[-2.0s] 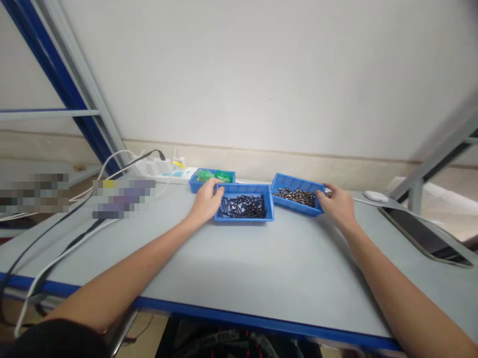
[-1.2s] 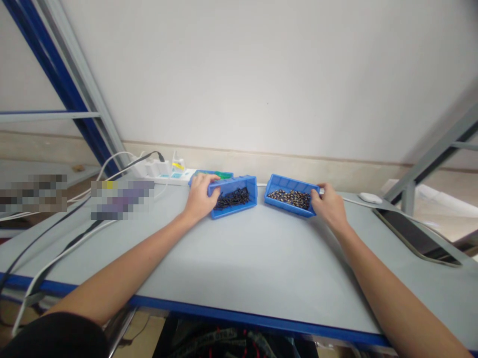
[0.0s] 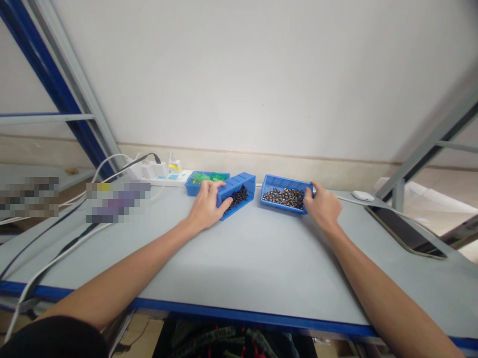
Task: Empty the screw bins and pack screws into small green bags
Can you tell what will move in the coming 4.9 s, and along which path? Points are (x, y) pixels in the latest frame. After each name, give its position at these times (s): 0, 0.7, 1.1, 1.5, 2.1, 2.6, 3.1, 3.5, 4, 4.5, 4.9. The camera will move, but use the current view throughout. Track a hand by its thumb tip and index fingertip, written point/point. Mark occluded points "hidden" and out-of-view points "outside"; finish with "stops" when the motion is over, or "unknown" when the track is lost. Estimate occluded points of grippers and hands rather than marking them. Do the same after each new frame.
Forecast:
blue plastic bin: (286, 195) (289, 195) (283, 197) (277, 199) (275, 198) (274, 198) (274, 199) (276, 200) (281, 198) (288, 198) (288, 197)
pile of black screws: (238, 198) (244, 200) (243, 198) (244, 198) (242, 198) (242, 201) (244, 210) stops
pile of silver screws: (285, 198) (289, 200) (282, 200) (276, 204) (271, 207) (272, 209) (274, 210) (276, 209) (277, 207) (283, 206) (284, 205)
left hand: (230, 199)/(225, 184) (241, 209)/(235, 189) (242, 216)/(234, 187) (241, 218)/(233, 187) (237, 216)/(232, 187) (233, 215)/(232, 185) (232, 216)/(235, 187) (230, 215)/(232, 186) (226, 217)/(237, 190) (225, 216)/(235, 190) (225, 215)/(234, 188)
right hand: (308, 189)/(311, 184) (315, 193)/(320, 195) (303, 195)/(310, 197) (293, 199)/(294, 199) (286, 197)/(284, 187) (284, 197)/(281, 190) (289, 199)/(281, 192) (295, 199)/(284, 191) (292, 195)/(292, 179) (297, 196)/(302, 182) (297, 200)/(297, 186)

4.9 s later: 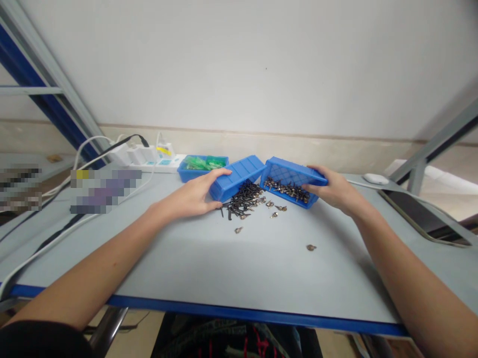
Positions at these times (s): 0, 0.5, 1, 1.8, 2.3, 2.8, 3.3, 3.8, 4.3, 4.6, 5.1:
blue plastic bin: (237, 178) (239, 179) (240, 178) (238, 182) (236, 180) (240, 184) (250, 158) (262, 165) (263, 165) (265, 169) (256, 172)
blue plastic bin: (293, 182) (293, 182) (293, 177) (297, 172) (304, 170) (300, 169) (309, 170) (324, 177) (329, 179) (338, 184) (304, 178)
pile of black screws: (242, 200) (249, 215) stops
pile of silver screws: (288, 191) (288, 191) (285, 197) (285, 207) stops
left hand: (222, 203)/(231, 172) (223, 205)/(233, 175) (223, 205)/(235, 174) (213, 203)/(227, 179) (213, 198)/(227, 172) (216, 200)/(226, 171) (235, 158)/(238, 141) (248, 162)/(246, 151) (262, 174)/(269, 170) (257, 176)/(269, 174) (250, 179)/(261, 176)
right hand: (303, 185)/(304, 170) (302, 191)/(309, 177) (300, 191)/(309, 175) (307, 184)/(315, 166) (313, 175)/(328, 164) (311, 178)/(322, 166) (325, 175)/(331, 171) (351, 172)/(348, 179) (359, 181)/(358, 177) (366, 180)/(363, 178) (321, 172)/(323, 171)

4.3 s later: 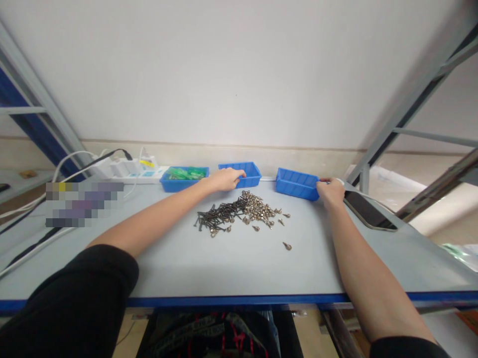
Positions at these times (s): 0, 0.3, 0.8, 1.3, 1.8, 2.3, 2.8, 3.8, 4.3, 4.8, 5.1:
blue plastic bin: (240, 174) (242, 177) (234, 180) (230, 181) stops
blue plastic bin: (297, 184) (304, 188) (276, 184) (273, 182) stops
bunch of small green bags: hidden hidden hidden hidden hidden hidden hidden hidden (178, 159) (178, 207) (176, 209)
left hand: (239, 182)/(245, 178) (234, 184)/(245, 181) (228, 187)/(239, 184) (214, 162)/(216, 159) (198, 183)/(197, 173) (199, 171)/(199, 173) (198, 183)/(199, 173) (194, 181)/(199, 174) (178, 170)/(179, 162) (175, 210)/(180, 191) (196, 172)/(195, 172)
right hand: (319, 184)/(320, 181) (324, 183)/(323, 182) (289, 178)/(292, 177) stops

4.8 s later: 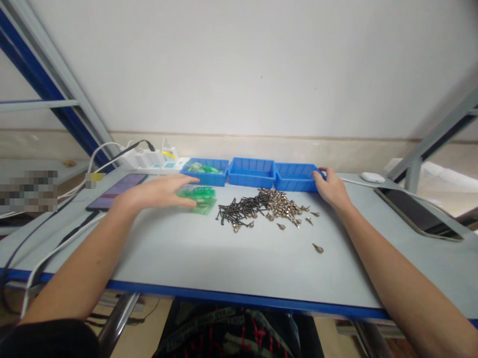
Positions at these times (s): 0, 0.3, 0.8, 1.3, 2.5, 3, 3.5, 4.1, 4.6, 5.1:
bunch of small green bags: (203, 169) (203, 169) hidden hidden hidden (214, 173) (212, 163) (208, 139) (227, 185) (234, 199)
left hand: (196, 201)/(200, 181) (216, 162)/(214, 163) (223, 163)/(216, 168) (224, 166)/(213, 171) (223, 170)/(211, 176) (217, 180)/(216, 179) (220, 170)/(216, 166) (216, 145)/(210, 139) (235, 193)/(234, 183) (230, 165)/(231, 159)
right hand: (314, 172)/(317, 169) (314, 172)/(318, 169) (314, 172)/(318, 169) (316, 173)/(318, 169) (315, 173)/(317, 170) (315, 173)/(317, 169) (312, 169)/(317, 163) (270, 186)/(272, 171) (266, 188)/(268, 172) (267, 188)/(268, 173)

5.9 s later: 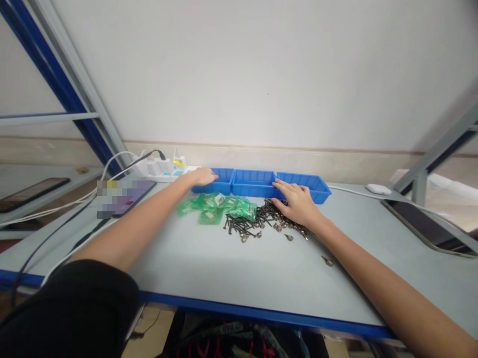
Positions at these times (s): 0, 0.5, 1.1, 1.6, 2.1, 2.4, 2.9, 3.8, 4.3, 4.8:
small green bag: hidden hidden hidden hidden (208, 180) (215, 186) (227, 197) stops
left hand: (218, 177)/(215, 181) (221, 178)/(215, 182) (223, 176)/(217, 180) (220, 176)/(212, 183) (215, 161)/(205, 174) (241, 200)/(229, 207) (231, 185)/(232, 183) (231, 185)/(235, 176) (234, 188)/(236, 176) (238, 184)/(239, 177)

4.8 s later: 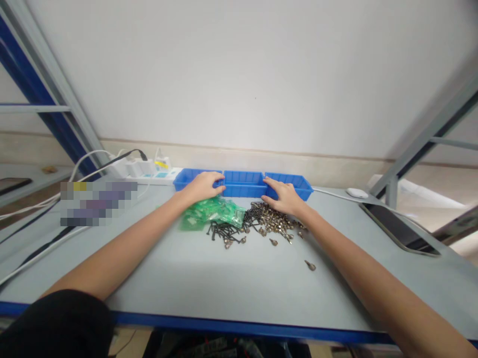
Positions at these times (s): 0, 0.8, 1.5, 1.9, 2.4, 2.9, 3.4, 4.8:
left hand: (225, 188)/(227, 180) (217, 183)/(218, 184) (185, 180)/(189, 183) (187, 187)/(192, 183) (135, 167)/(134, 166) (193, 185)/(194, 181) (220, 210)/(222, 201) (229, 242)/(221, 243)
right hand: (263, 196)/(262, 180) (262, 194)/(263, 179) (269, 194)/(267, 186) (267, 198)/(267, 181) (265, 199)/(264, 180) (263, 197)/(262, 182) (263, 200)/(258, 189) (232, 245)/(232, 248)

